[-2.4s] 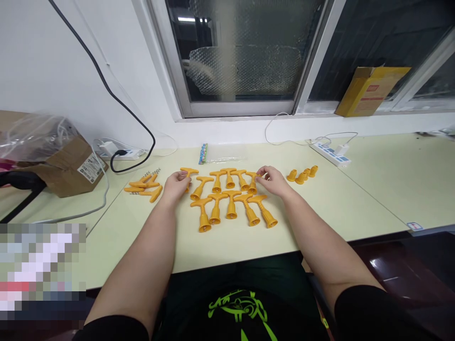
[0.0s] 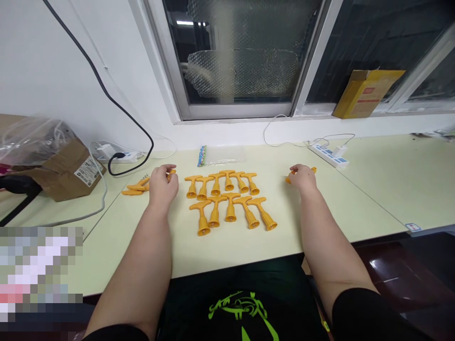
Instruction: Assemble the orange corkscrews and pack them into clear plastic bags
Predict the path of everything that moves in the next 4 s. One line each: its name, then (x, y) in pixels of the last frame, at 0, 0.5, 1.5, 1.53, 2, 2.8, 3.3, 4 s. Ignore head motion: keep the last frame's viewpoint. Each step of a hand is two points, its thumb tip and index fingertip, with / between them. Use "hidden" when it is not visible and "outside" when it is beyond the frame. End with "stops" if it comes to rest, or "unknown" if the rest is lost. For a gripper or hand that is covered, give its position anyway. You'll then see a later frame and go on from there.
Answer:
orange corkscrew T-handle: (171, 172) (183, 177) (209, 181) (209, 181) (216, 187) (220, 193) (216, 190) (221, 193)
orange corkscrew sleeve: (289, 179) (279, 170) (250, 180) (250, 180) (241, 187) (241, 191) (239, 190) (243, 194)
left hand: (176, 177)/(176, 171) (181, 171)/(179, 166) (221, 180)/(214, 179) (222, 180)/(214, 179) (227, 181)/(221, 185) (236, 196)/(220, 193) (235, 194)/(217, 188) (238, 198)/(222, 190)
right hand: (291, 177)/(289, 172) (281, 169)/(284, 166) (247, 186)/(245, 179) (246, 187)/(245, 180) (240, 193)/(240, 186) (239, 180)/(239, 193) (240, 181)/(243, 193) (239, 183)/(244, 195)

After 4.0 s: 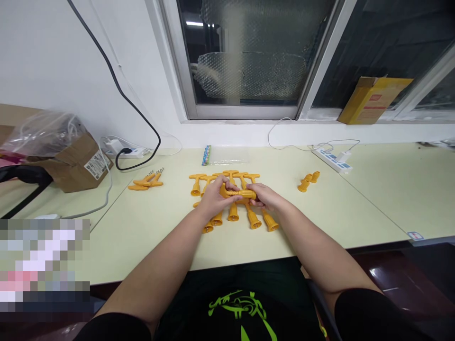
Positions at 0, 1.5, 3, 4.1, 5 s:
orange corkscrew T-handle: (225, 191) (269, 167) (262, 174) stops
orange corkscrew sleeve: (247, 194) (271, 181) (266, 184) stops
orange corkscrew T-handle: (156, 183) hidden hidden (203, 175) (211, 182)
orange corkscrew sleeve: (304, 187) (304, 187) (304, 187) (256, 176) (249, 180)
left hand: (242, 197)/(227, 189) (179, 180)/(173, 174) unknown
right hand: (243, 183)/(248, 195) (265, 178)/(271, 176) (314, 172)/(319, 171) (258, 183)/(254, 176) (248, 187)/(248, 178)

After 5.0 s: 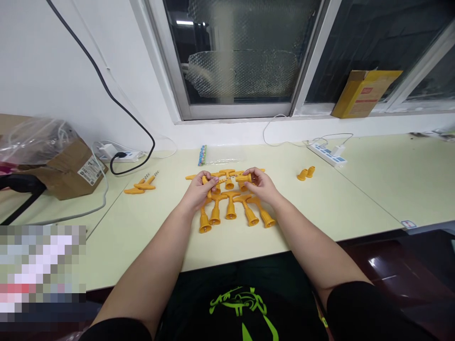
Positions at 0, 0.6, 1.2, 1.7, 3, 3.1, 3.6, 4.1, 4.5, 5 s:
orange corkscrew T-handle: (207, 182) (212, 183) (218, 187) (219, 189) (268, 177) stops
orange corkscrew sleeve: (244, 178) (237, 186) (242, 191) (243, 195) (275, 188) stops
orange corkscrew T-handle: (146, 186) (146, 186) (146, 186) (146, 186) (146, 186) (146, 186) (146, 186) (175, 182) (178, 172) (209, 178)
orange corkscrew sleeve: (302, 174) (302, 174) (302, 174) (302, 174) (302, 174) (302, 174) (306, 171) (292, 172) (273, 166) (247, 176)
left hand: (221, 179)/(209, 179) (227, 184)/(219, 181) (234, 193)/(219, 187) (236, 196)/(220, 189) (182, 183)/(180, 178) (183, 182)/(179, 178) (177, 181)/(162, 178) (178, 189)/(176, 183) (183, 175)/(181, 168) (215, 177)/(214, 173)
right hand: (244, 185)/(244, 177) (239, 191)/(237, 184) (239, 181)/(241, 191) (238, 188)/(241, 194) (270, 185)/(272, 181) (270, 183)/(272, 180) (299, 174)/(303, 169) (289, 176)/(291, 171) (272, 169)/(274, 163) (249, 182)/(249, 172)

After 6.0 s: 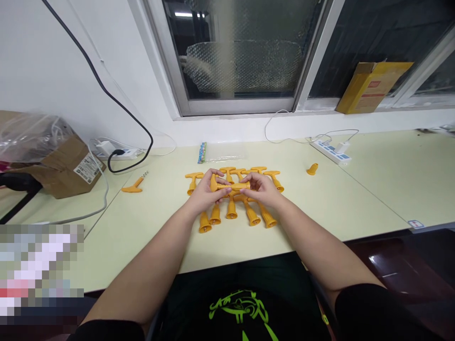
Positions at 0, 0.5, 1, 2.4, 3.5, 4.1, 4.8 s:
orange corkscrew T-handle: (215, 185) (218, 188) (219, 186) (215, 187) (219, 192) (216, 187) (227, 200)
left hand: (233, 189)/(223, 178) (235, 194)/(224, 183) (236, 192)/(222, 182) (229, 182)/(225, 183) (236, 196)/(234, 191) (236, 191)/(231, 188) (239, 199)/(245, 197)
right hand: (240, 192)/(241, 186) (240, 187)/(241, 187) (238, 182)/(245, 185) (242, 191)/(242, 187) (240, 185)/(244, 191) (240, 194)/(241, 187) (240, 179)/(249, 192)

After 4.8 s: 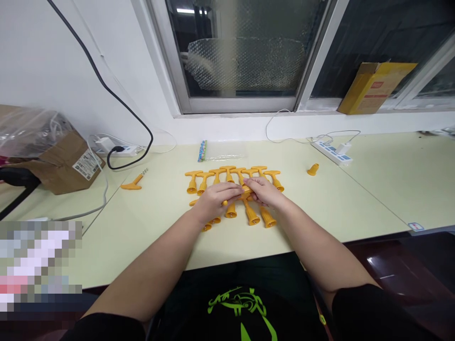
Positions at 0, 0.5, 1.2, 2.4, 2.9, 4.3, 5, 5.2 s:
orange corkscrew T-handle: (227, 198) (218, 188) (222, 193) (127, 233) (172, 203) (179, 203) stops
orange corkscrew sleeve: (246, 190) (247, 186) (245, 187) (156, 238) (172, 224) (192, 222) stops
orange corkscrew T-handle: (132, 186) (132, 186) (132, 186) (132, 186) (132, 186) (173, 164) (211, 175) (210, 176)
orange corkscrew sleeve: (313, 170) (313, 170) (313, 170) (313, 170) (315, 167) (279, 161) (242, 175) (241, 178)
left hand: (240, 198)/(246, 195) (237, 193)/(235, 186) (237, 195)/(238, 191) (141, 235)/(124, 213) (176, 207)/(171, 202) (184, 163)/(186, 161) (225, 172)/(220, 177) (225, 171)/(219, 177)
right hand: (241, 178)/(249, 191) (241, 191)/(244, 186) (241, 181)/(249, 186) (313, 179)/(316, 176) (309, 173)/(316, 160) (275, 164)/(273, 156) (241, 182)/(240, 174) (240, 183)/(239, 178)

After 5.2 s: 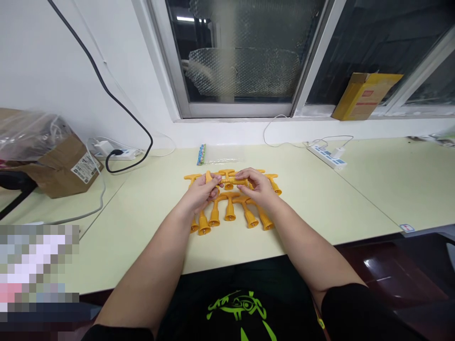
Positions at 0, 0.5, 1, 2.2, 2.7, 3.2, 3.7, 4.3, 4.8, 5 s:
orange corkscrew T-handle: (210, 180) (214, 187) (215, 185) (240, 178) (266, 172) (269, 196) stops
orange corkscrew sleeve: (240, 182) (238, 190) (240, 186) (261, 198) (273, 190) (272, 214) stops
left hand: (224, 175)/(218, 180) (235, 194)/(223, 189) (234, 189)/(221, 187) (217, 178)/(217, 173) (197, 182)/(195, 179) (195, 181)/(193, 181) (199, 217)/(195, 205) (203, 233)/(204, 222) (192, 179)/(195, 177) (199, 164)/(202, 160)
right hand: (238, 186)/(237, 181) (236, 181)/(237, 192) (238, 180)/(243, 190) (256, 190)/(249, 179) (264, 179)/(268, 176) (269, 201)/(273, 202) (265, 235)/(265, 213) (265, 227)/(264, 213) (276, 186)/(275, 181) (271, 170)/(271, 168)

